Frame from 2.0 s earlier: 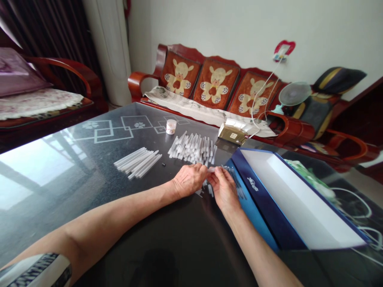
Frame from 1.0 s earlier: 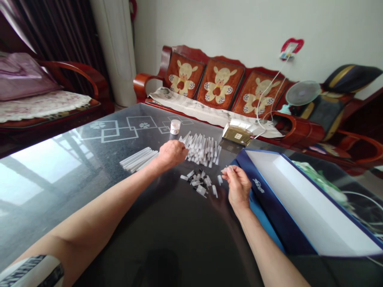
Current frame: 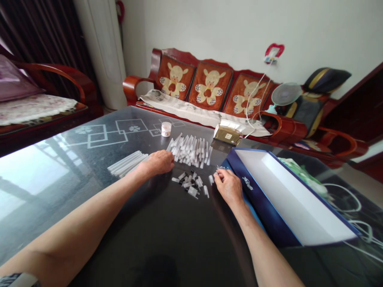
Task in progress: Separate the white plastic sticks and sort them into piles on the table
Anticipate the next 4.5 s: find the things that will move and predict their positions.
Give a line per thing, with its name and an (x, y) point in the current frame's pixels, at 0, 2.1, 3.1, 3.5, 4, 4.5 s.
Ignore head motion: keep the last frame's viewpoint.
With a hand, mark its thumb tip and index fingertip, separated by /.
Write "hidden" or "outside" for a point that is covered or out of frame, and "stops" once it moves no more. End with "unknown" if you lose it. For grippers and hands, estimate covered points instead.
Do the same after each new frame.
white plastic pen barrel: (209, 155) hidden (164, 164) stops
left hand: (172, 164)/(172, 164) (185, 155)/(185, 159) (195, 170)/(192, 169) stops

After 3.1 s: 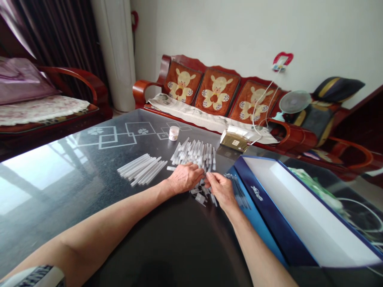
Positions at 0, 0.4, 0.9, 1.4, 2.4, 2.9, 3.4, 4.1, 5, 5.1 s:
thin pen refill: hidden hidden hidden hidden hidden hidden hidden (210, 172) (232, 185) hidden
left hand: (204, 176)/(200, 175) (203, 176)/(201, 175) (204, 177)/(201, 176) (203, 176)/(200, 176) (203, 177)/(200, 177) (203, 175)/(199, 175) (202, 175)/(201, 173) (202, 174)/(199, 173) (196, 170)/(201, 166) (198, 171)/(203, 167)
right hand: (207, 172)/(205, 177) (205, 174)/(205, 174) (207, 173)/(204, 177) (207, 173)/(205, 178) (208, 173)/(205, 180) (210, 172)/(208, 175) (209, 178)/(204, 179) (218, 173)/(217, 173) (236, 183)/(234, 184) (235, 182)/(234, 182)

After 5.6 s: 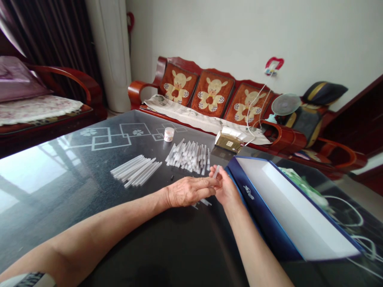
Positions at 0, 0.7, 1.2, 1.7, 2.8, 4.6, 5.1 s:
white plastic pen barrel: (214, 177) (199, 171) (199, 172) (201, 174) (191, 167) hidden hidden
translucent pen cap: (217, 169) (203, 170) (203, 171) (210, 170) hidden hidden hidden
left hand: (206, 193)/(217, 193) (196, 174)/(196, 172) (202, 175)/(197, 181) (206, 173)/(200, 181) (192, 169)/(194, 168) (149, 144)/(144, 151) (179, 156)/(174, 161)
right hand: (218, 165)/(215, 167) (205, 169)/(206, 169) (207, 169)/(206, 170) (219, 166)/(217, 168) (208, 177)/(206, 177) (218, 171)/(213, 168) (212, 161)/(210, 158)

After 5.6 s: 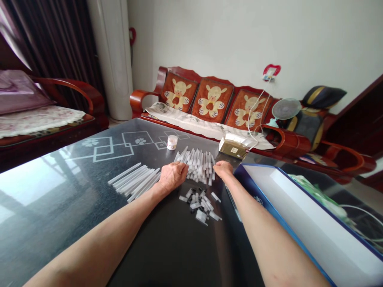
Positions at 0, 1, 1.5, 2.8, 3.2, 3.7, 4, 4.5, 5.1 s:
white plastic pen barrel: (213, 170) (176, 181) (175, 181) (175, 181) (175, 181) (173, 181) (173, 181) (169, 180) (168, 180)
thin pen refill: hidden hidden hidden hidden hidden hidden hidden (213, 183) (221, 186)
left hand: (186, 167)/(183, 173) (208, 184)/(206, 181) (208, 187)/(203, 185) (207, 188)/(202, 186) (207, 188)/(202, 187) (205, 186)/(204, 181) (205, 187)/(202, 186) (205, 185)/(200, 184) (200, 183)/(200, 180)
right hand: (216, 165)/(216, 165) (217, 180)/(213, 183) (210, 185)/(210, 185) (211, 183)/(209, 190) (210, 183)/(209, 191) (211, 190)/(209, 190) (211, 189)/(209, 187) (225, 183)/(222, 183) (223, 186)/(219, 186)

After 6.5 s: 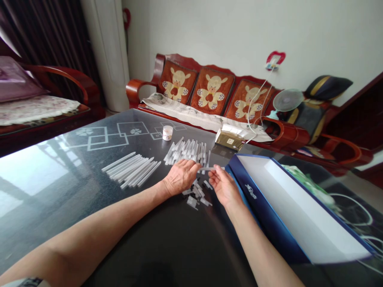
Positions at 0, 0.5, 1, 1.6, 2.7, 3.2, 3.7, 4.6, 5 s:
white plastic pen barrel: (203, 169) (199, 170) (201, 170) (193, 170) hidden hidden hidden hidden hidden
translucent pen cap: (211, 169) (204, 170) (205, 170) (219, 169) hidden hidden hidden hidden hidden
left hand: (196, 172)/(200, 168) (200, 173)/(194, 173) (201, 172)/(198, 176) (199, 168)/(194, 174) (181, 156)/(181, 158) (129, 149)/(127, 153) (141, 142)/(139, 147) (184, 156)/(183, 162) (193, 159)/(193, 157)
right hand: (215, 166)/(216, 166) (207, 170)/(206, 171) (209, 169)/(207, 170) (225, 166)/(224, 164) (204, 177)/(203, 178) (205, 177)/(203, 179) (209, 175)/(204, 177) (210, 156)/(210, 155) (214, 149)/(214, 152)

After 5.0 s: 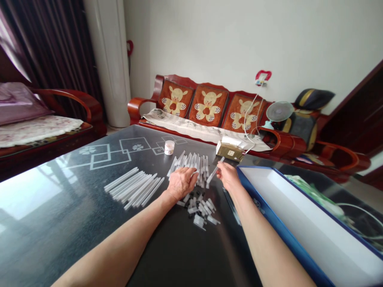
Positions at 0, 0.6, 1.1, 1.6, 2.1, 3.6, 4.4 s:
white plastic pen barrel: (215, 171) (208, 174) (206, 178) stops
left hand: (197, 174)/(196, 172) (197, 178)/(204, 172) (206, 179)/(203, 178) (207, 181)/(203, 179) (205, 181)/(201, 180) (204, 182)/(201, 182) (205, 182)/(203, 179)
right hand: (217, 163)/(217, 166) (221, 172)/(215, 174) (210, 177)/(209, 178) (211, 175)/(208, 179) (210, 176)/(207, 182) (207, 181)/(206, 182) (212, 182)/(208, 180)

